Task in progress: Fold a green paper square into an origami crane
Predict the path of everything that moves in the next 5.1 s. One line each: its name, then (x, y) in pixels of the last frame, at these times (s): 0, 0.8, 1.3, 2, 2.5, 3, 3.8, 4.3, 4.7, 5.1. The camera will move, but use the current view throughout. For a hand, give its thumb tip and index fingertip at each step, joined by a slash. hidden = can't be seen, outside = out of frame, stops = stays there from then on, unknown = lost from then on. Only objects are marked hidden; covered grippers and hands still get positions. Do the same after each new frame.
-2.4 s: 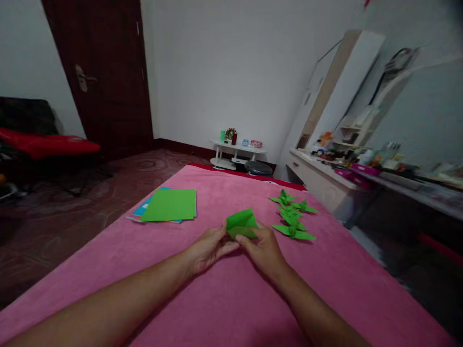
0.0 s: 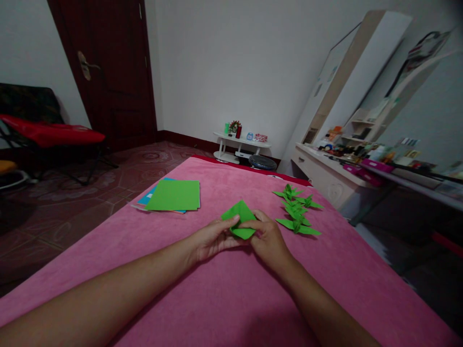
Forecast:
partly folded green origami paper: (241, 219) (244, 220) (242, 219) (242, 216) (241, 223) (241, 223) (240, 221) (243, 226) (247, 229) (245, 225)
left hand: (239, 219)/(247, 221) (240, 217)/(250, 226) (238, 217)/(248, 221) (236, 228)/(246, 224) (240, 227)/(247, 220) (241, 228)/(249, 223) (241, 225)/(248, 219) (243, 227)/(246, 221) (247, 231)/(252, 230) (243, 235)/(252, 228)
right hand: (245, 232)/(234, 226) (240, 227)/(239, 235) (240, 235)/(235, 229) (241, 229)/(237, 229) (240, 232)/(237, 232) (241, 233)/(237, 223) (239, 233)/(236, 226) unknown

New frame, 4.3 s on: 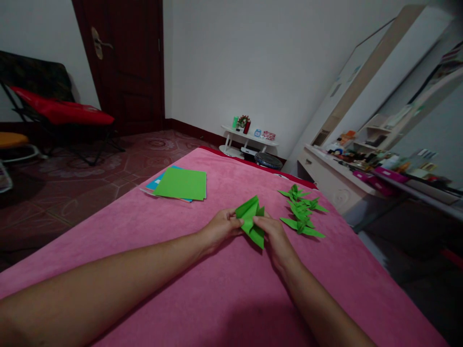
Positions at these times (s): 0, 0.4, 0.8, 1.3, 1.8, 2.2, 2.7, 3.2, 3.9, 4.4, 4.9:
partly folded green origami paper: (250, 221) (254, 224) (253, 220) (255, 223) (257, 230) (257, 230) (257, 230) (245, 209) (249, 213) (249, 224) (248, 230)
left hand: (251, 222)/(254, 216) (254, 226)/(259, 225) (250, 230)/(259, 224) (252, 234)/(262, 229) (252, 234)/(262, 228) (251, 235)/(262, 230) (250, 234)/(260, 227) (240, 220)/(249, 212) (245, 219)/(255, 223) (249, 231)/(250, 235) (238, 232)/(253, 226)

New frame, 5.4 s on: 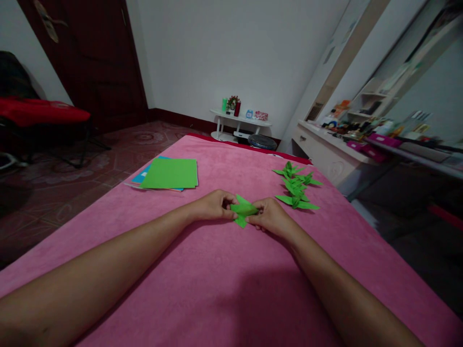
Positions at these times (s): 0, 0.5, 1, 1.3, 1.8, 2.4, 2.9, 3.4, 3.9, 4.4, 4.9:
left hand: (237, 218)/(240, 214) (236, 215)/(233, 214) (238, 219)/(236, 213) (240, 216)/(236, 210) (237, 216)/(238, 214) (237, 215)/(229, 214) (236, 215)/(237, 215) (233, 216)/(238, 219) (235, 202)/(233, 196) (235, 200)/(238, 193) (242, 208)/(239, 199)
right hand: (247, 219)/(246, 221) (248, 219)/(248, 222) (246, 218)/(247, 220) (245, 218)/(245, 219) (249, 218)/(247, 220) (249, 213)/(251, 213) (254, 214)/(248, 217) (250, 221)/(246, 221) (245, 217)/(248, 217) (244, 219)/(251, 192) (246, 220)/(247, 213)

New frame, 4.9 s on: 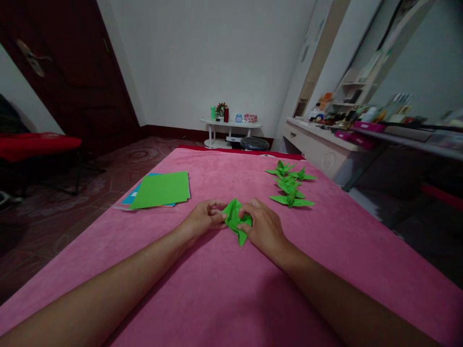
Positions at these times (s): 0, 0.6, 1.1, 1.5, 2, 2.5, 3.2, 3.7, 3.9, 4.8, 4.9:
left hand: (233, 216)/(232, 207) (233, 215)/(234, 220) (233, 217)/(238, 219) (239, 222)/(241, 219) (230, 219)/(228, 204) (226, 218)/(228, 207) (234, 211)/(235, 223) (229, 214)/(234, 219) (229, 215)/(234, 220) stops

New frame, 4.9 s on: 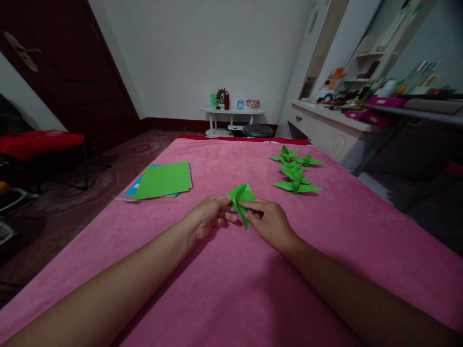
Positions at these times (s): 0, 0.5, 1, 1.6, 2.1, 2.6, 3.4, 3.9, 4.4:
left hand: (233, 200)/(240, 206) (235, 205)/(240, 208) (237, 210)/(237, 211) (235, 210)/(230, 209) (234, 211)/(237, 207) (234, 211)/(236, 207) (229, 211)/(239, 214) (237, 214)/(239, 213) (239, 213)/(234, 214)
right hand: (248, 213)/(238, 203) (253, 219)/(236, 201) (248, 203)/(246, 207) (247, 212)/(243, 206) (246, 211)/(242, 208) (246, 212)/(245, 211) (251, 212)/(243, 211) (252, 212)/(246, 210) (254, 209)/(254, 210)

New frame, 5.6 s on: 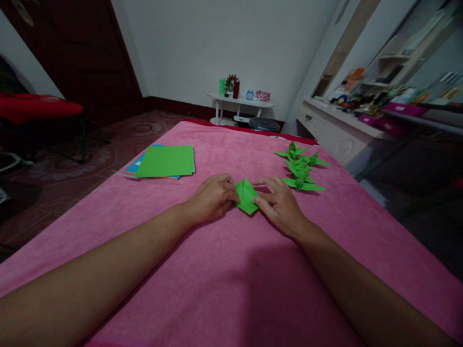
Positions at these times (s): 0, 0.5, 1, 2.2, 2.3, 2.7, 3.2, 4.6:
left hand: (236, 201)/(241, 206) (234, 203)/(241, 206) (231, 204)/(242, 206) (241, 185)/(247, 192) (238, 182)/(246, 191) (241, 188)/(245, 193) (238, 187)/(244, 189) (245, 191)/(246, 197)
right hand: (256, 201)/(252, 205) (247, 201)/(252, 182) (243, 203)/(246, 195) (246, 195)/(245, 190) (248, 195)/(247, 189) (246, 193)/(246, 189) (246, 192)/(246, 188) (244, 196)/(247, 194)

